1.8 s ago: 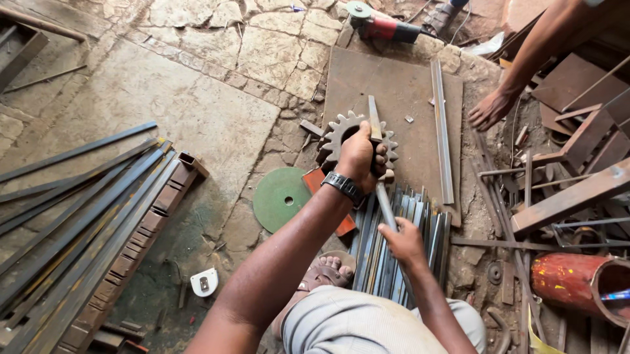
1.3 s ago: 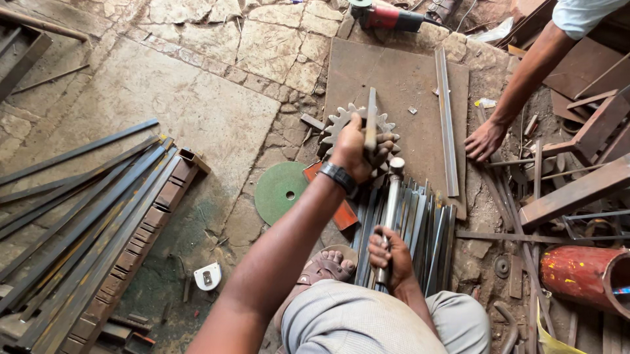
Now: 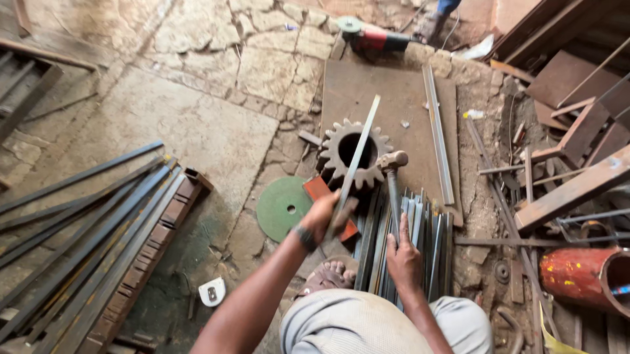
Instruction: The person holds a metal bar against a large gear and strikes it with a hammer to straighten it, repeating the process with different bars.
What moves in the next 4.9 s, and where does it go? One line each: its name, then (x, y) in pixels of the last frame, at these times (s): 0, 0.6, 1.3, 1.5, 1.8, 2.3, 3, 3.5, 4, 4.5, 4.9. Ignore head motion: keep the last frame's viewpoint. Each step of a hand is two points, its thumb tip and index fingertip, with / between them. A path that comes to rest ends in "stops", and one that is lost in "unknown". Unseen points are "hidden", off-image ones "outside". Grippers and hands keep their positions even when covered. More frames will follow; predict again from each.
metal-handled hammer: (394, 195) (388, 210) (388, 196) (391, 186) (430, 166) (395, 191) (388, 196) (390, 192) (397, 161) (395, 192) (392, 192)
flat steel bar: (357, 157) (387, 122) (364, 140) (368, 130) (377, 119) (365, 130) (381, 107) (369, 129) (376, 110) (367, 126) (373, 104)
left hand: (336, 193)/(351, 205) (377, 126)/(408, 134) (329, 185)/(330, 203) (337, 179)/(337, 200) (349, 168)/(345, 185) (351, 183)/(353, 194) (371, 113)/(395, 129) (368, 169)/(360, 186) (348, 175)/(342, 182) (347, 179)/(347, 195) (369, 114)/(374, 131)
right hand: (391, 235)/(408, 214) (382, 234)/(401, 213) (381, 234)/(380, 252) (390, 232)/(382, 244) (405, 217)/(400, 226) (390, 229)/(391, 247) (384, 227)/(387, 244) (389, 230)/(386, 251) (393, 216)/(391, 228) (391, 232)/(389, 252) (386, 225)/(387, 246)

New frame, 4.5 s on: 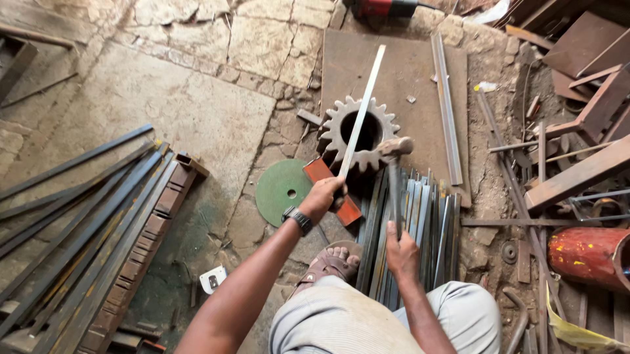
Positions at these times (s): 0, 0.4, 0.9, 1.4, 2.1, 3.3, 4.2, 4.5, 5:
metal-handled hammer: (395, 183) (391, 183) (390, 187) (396, 174) (390, 178) (387, 175) (379, 140) (391, 168) (394, 136)
flat steel bar: (361, 116) (365, 95) (367, 104) (365, 98) (358, 114) (362, 102) (338, 170) (346, 162) (360, 139)
left hand: (342, 174)/(343, 191) (362, 106)/(368, 126) (362, 127)/(366, 147) (353, 167)/(345, 185) (343, 179)/(345, 190) (359, 101)/(369, 123) (303, 235)/(304, 249) (328, 209)/(333, 231) (353, 143)/(379, 170)
right hand: (391, 225)/(390, 245) (386, 219)/(387, 239) (386, 221)/(385, 242) (393, 225)/(387, 243) (388, 217)/(389, 237) (382, 213)/(381, 235) (379, 184)/(378, 204) (386, 208)/(386, 231) (386, 212)/(398, 198)

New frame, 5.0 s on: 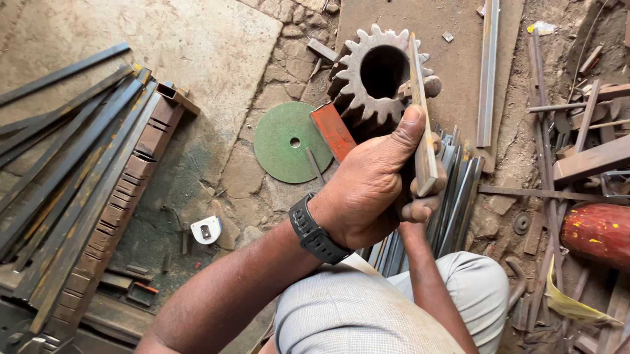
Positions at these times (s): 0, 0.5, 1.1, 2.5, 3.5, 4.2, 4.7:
metal-handled hammer: (429, 88) (423, 95) (427, 93) (433, 61) (343, 180) (326, 216) (326, 216)
flat steel bar: (419, 103) (410, 113) (419, 127) (349, 128) (310, 34) (320, 61) (320, 61)
left hand: (409, 110)/(436, 150) (402, 113)/(418, 156) (410, 150)/(445, 192) (298, 214)/(296, 235) (302, 89)/(291, 97) (262, 229)/(259, 220) (261, 238)/(256, 229)
right hand: (405, 178)/(419, 162) (393, 180)/(410, 168) (404, 193)/(407, 195) (419, 132)/(413, 155) (360, 230)/(369, 221) (406, 229)/(421, 231) (413, 221)/(416, 219)

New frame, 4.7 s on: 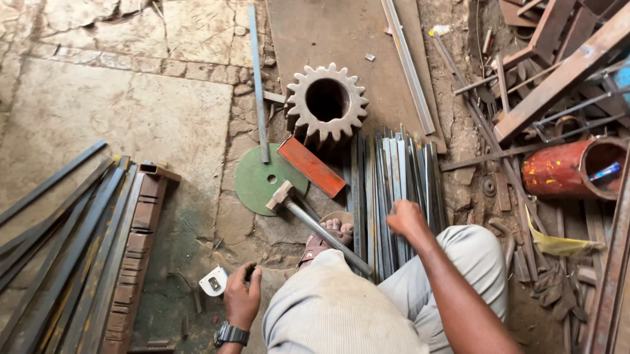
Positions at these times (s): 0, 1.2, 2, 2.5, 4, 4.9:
metal-handled hammer: (311, 222) (311, 222) (316, 220) (349, 142) (343, 151) (347, 156)
flat steel bar: hidden (359, 94) (288, 219) (288, 220) (288, 219) (310, 154)
left hand: (259, 270)/(253, 265) (307, 215)/(295, 195) (253, 301)/(254, 308) (253, 300)/(252, 317) (254, 299)/(254, 306) (290, 227)/(291, 237)
right hand: (392, 217)/(394, 215) (350, 122)/(347, 114) (345, 249)/(347, 236) (365, 191)/(373, 164) (357, 190)/(361, 164) (358, 197)/(365, 174)

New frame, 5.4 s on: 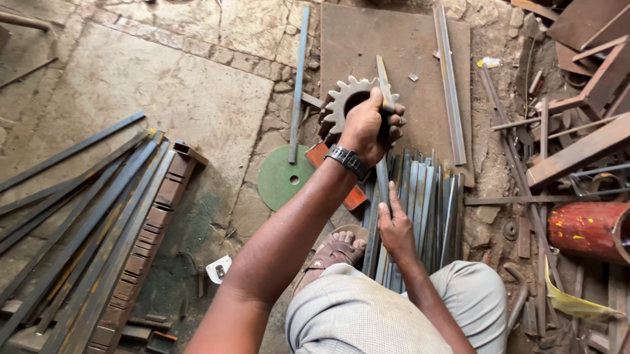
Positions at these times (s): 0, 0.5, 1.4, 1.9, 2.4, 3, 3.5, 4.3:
metal-handled hammer: (382, 177) (381, 178) (386, 164) (403, 120) (392, 154) (392, 153) (393, 154) (393, 130)
flat steel bar: (384, 83) (384, 79) (362, 97) (372, 82) (367, 94) (380, 66) (377, 75) (370, 68)
left hand: (375, 87)/(398, 108) (379, 89)/(394, 100) (353, 144)/(356, 156) (338, 156)/(336, 161) (358, 152)/(364, 165) (370, 77)/(390, 100) (369, 92)/(378, 107) (353, 135)/(340, 157)
right hand: (381, 205)/(393, 181) (380, 206)/(392, 183) (382, 206)/(396, 187) (395, 178)/(417, 150) (390, 192)/(404, 173) (389, 188)/(405, 170) (388, 188)/(403, 170) (387, 182)/(408, 156)

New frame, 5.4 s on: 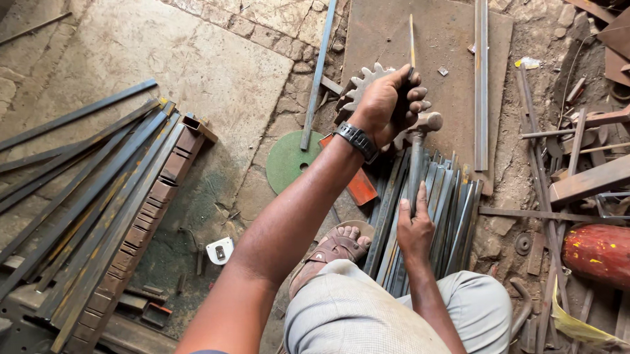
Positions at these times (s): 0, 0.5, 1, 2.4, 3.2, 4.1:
metal-handled hammer: (417, 160) (411, 160) (445, 136) (411, 169) (410, 171) (469, 145)
flat steel bar: (412, 47) (399, 75) (404, 71) (411, 54) (405, 57) (392, 90)
left hand: (406, 64)/(413, 82) (378, 123)/(386, 134) (374, 141)/(356, 153) (407, 69)/(419, 94) (402, 74)/(412, 94) (359, 164)/(353, 188)
right hand: (406, 202)/(426, 184) (399, 204)/(421, 189) (420, 197)/(451, 173) (401, 203)/(416, 188) (400, 208)/(414, 194) (434, 208)/(468, 184)

